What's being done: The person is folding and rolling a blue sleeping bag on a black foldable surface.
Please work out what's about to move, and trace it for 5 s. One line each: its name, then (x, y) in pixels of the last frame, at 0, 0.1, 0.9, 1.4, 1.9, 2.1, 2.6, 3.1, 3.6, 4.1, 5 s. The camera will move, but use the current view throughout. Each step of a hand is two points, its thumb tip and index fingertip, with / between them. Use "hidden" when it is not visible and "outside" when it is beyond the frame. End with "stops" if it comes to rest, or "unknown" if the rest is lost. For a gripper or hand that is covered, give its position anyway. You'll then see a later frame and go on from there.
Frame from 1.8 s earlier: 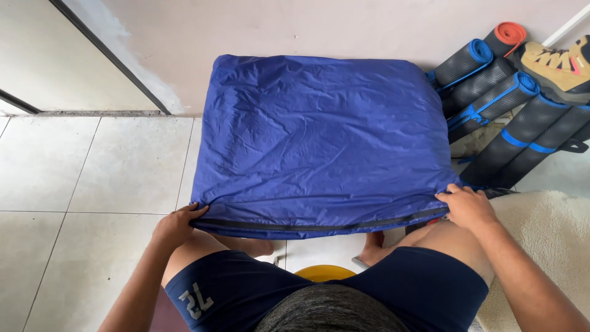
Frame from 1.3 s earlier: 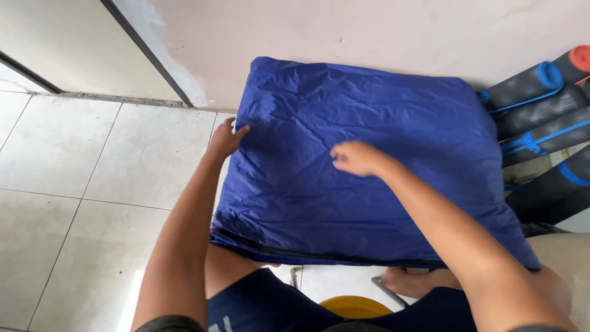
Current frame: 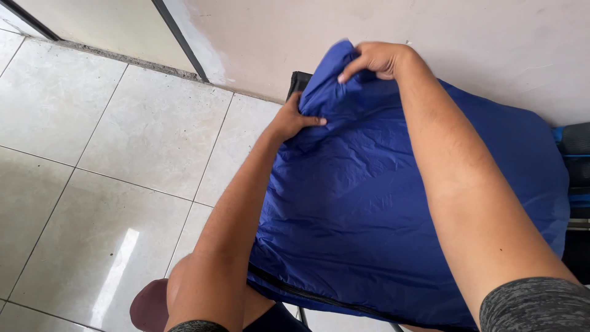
blue sleeping bag: (392, 198) (392, 196) (376, 183) (410, 192) (408, 210) (401, 209) (409, 210) (419, 221) (426, 209) (416, 223) (425, 216)
left hand: (326, 122)/(310, 96) (320, 127)/(310, 98) (287, 79)/(276, 72) (308, 111)/(303, 91) (341, 145)/(341, 121) (317, 143)/(316, 123) (373, 227)/(376, 202) (275, 251)/(242, 229) (236, 194)/(219, 190) (291, 303)/(316, 276) (220, 266)/(229, 254)
right hand: (340, 82)/(331, 75) (337, 63)/(326, 52) (312, 21)/outside (323, 106)/(324, 88) (393, 170)/(395, 149) (511, 194)/(533, 185) (478, 248)/(485, 226) outside/(494, 307) (568, 312)/(589, 284) outside/(531, 305) outside

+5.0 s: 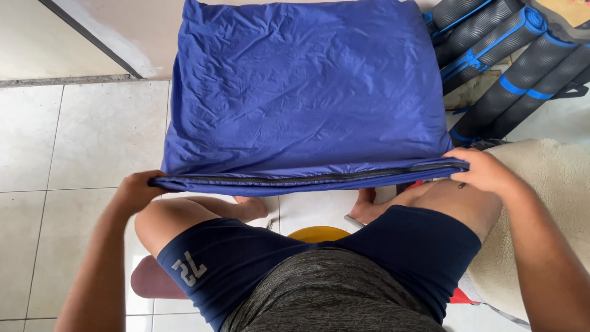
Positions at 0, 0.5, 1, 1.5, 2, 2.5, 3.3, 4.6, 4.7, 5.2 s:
blue sleeping bag: (308, 97) (307, 80) (304, 81) (305, 81) (305, 82) (307, 84) (304, 86) (308, 88) stops
left hand: (164, 189)/(171, 181) (171, 111)/(170, 121) (167, 125)/(164, 135) (305, 133)/(307, 115) (236, 119)/(230, 100) (181, 129)/(165, 137) (166, 125)/(164, 135) (184, 137)/(183, 152) (183, 139)/(182, 156) (174, 136)/(177, 159)
right hand: (453, 175)/(440, 158) (443, 88)/(452, 83) (439, 86)/(443, 86) (311, 129)/(309, 111) (383, 116)/(391, 99) (433, 112)/(463, 109) (449, 103)/(446, 116) (437, 103)/(444, 122) (436, 104)/(442, 122) (444, 111)/(444, 124)

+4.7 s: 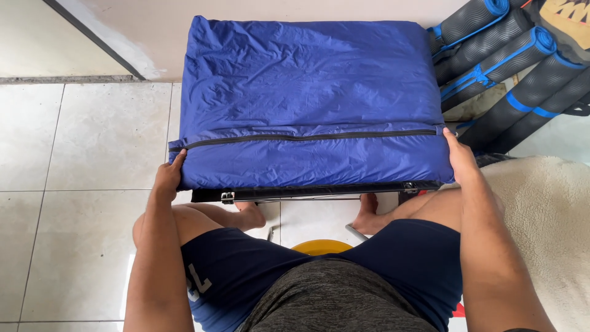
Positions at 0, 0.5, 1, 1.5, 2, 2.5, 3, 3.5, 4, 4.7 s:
left hand: (183, 150)/(181, 166) (175, 149)/(177, 171) (172, 138)/(164, 142) (170, 143)/(167, 154) (298, 155)/(294, 138) (270, 156)/(254, 149) (185, 157)/(189, 151) (200, 145)/(196, 130) (265, 158)/(261, 133) (174, 143)/(184, 165)
right hand: (441, 126)/(446, 142) (448, 131)/(448, 143) (457, 120)/(463, 128) (454, 133)/(463, 156) (312, 158)/(315, 139) (355, 152)/(373, 149) (415, 153)/(424, 146) (413, 143)/(413, 120) (366, 153)/(373, 130) (447, 132)/(449, 157)

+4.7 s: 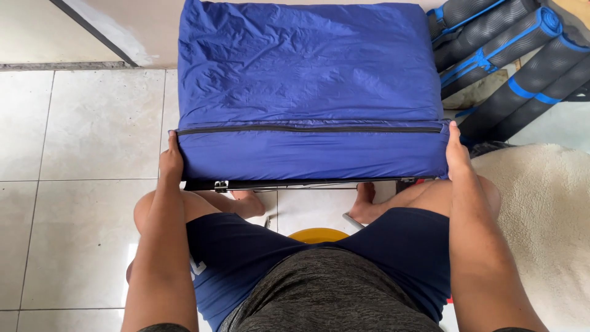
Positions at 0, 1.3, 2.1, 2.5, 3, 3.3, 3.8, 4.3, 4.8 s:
blue sleeping bag: (310, 94) (313, 104) (313, 107) (313, 108) (316, 105) (314, 109) (316, 108) (313, 105) (313, 115)
left hand: (172, 132)/(183, 154) (240, 64)/(231, 40) (198, 40)/(202, 36) (185, 39)/(178, 32) (168, 46)/(176, 39) (176, 51)/(181, 46) (166, 41)/(172, 34) (162, 42)/(165, 34) (158, 64)/(156, 50)
right hand: (450, 120)/(451, 146) (344, 76)/(348, 57) (394, 40)/(394, 26) (418, 41)/(412, 24) (422, 52)/(428, 41) (417, 43)/(418, 28) (435, 65)/(437, 63) (431, 49)/(434, 35) (440, 63)/(440, 52)

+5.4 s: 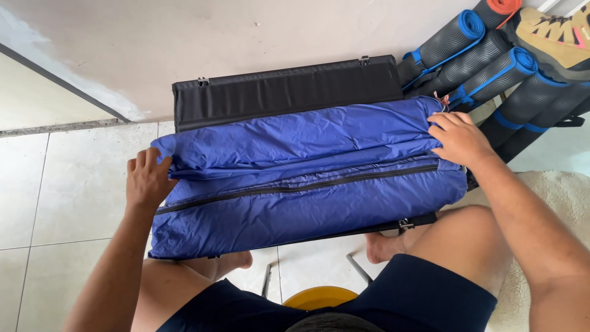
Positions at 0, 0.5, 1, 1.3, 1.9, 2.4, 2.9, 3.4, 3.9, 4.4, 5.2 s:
blue sleeping bag: (306, 177) (309, 174) (306, 182) (307, 180) (312, 183) (309, 187) (306, 192) (307, 192) (310, 192) (299, 192) (306, 192)
left hand: (168, 177)/(166, 163) (153, 164)/(165, 162) (164, 186)/(171, 183) (163, 193)/(174, 189) (216, 212)/(221, 186) (207, 193)/(209, 190) (302, 178)/(297, 155) (245, 172)/(232, 152) (225, 161)/(208, 140) (275, 175)/(261, 152) (228, 218)/(237, 197)
right hand: (434, 149)/(431, 134) (456, 125)/(447, 121) (424, 163)/(415, 152) (438, 162)/(427, 156) (383, 188)/(386, 168) (381, 191)/(396, 189) (314, 189)/(325, 189) (298, 177)/(302, 155) (313, 179)/(321, 155) (385, 154)/(392, 134) (368, 197)/(372, 184)

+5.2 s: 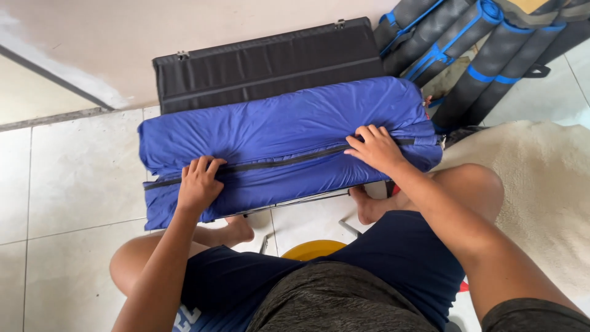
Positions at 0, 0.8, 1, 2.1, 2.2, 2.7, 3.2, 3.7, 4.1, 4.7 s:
blue sleeping bag: (288, 152) (285, 150) (284, 149) (278, 147) (279, 148) (290, 143) (287, 140) (281, 120) (286, 118) (281, 123)
left hand: (216, 183)/(222, 162) (165, 195)/(159, 182) (162, 190)/(158, 182) (151, 184)/(144, 164) (165, 182)/(159, 157) (197, 168)/(195, 154) (191, 160)/(194, 153) (173, 97)/(173, 99) (189, 98)/(185, 93) (226, 109)/(209, 95)
right hand: (346, 151)/(349, 139) (407, 152)/(416, 126) (409, 150)/(426, 133) (401, 121)/(408, 111) (396, 119)/(396, 103) (364, 121)/(379, 121) (381, 131)/(389, 117) (370, 120)/(391, 119) (372, 128)/(383, 126) (378, 136)/(385, 116)

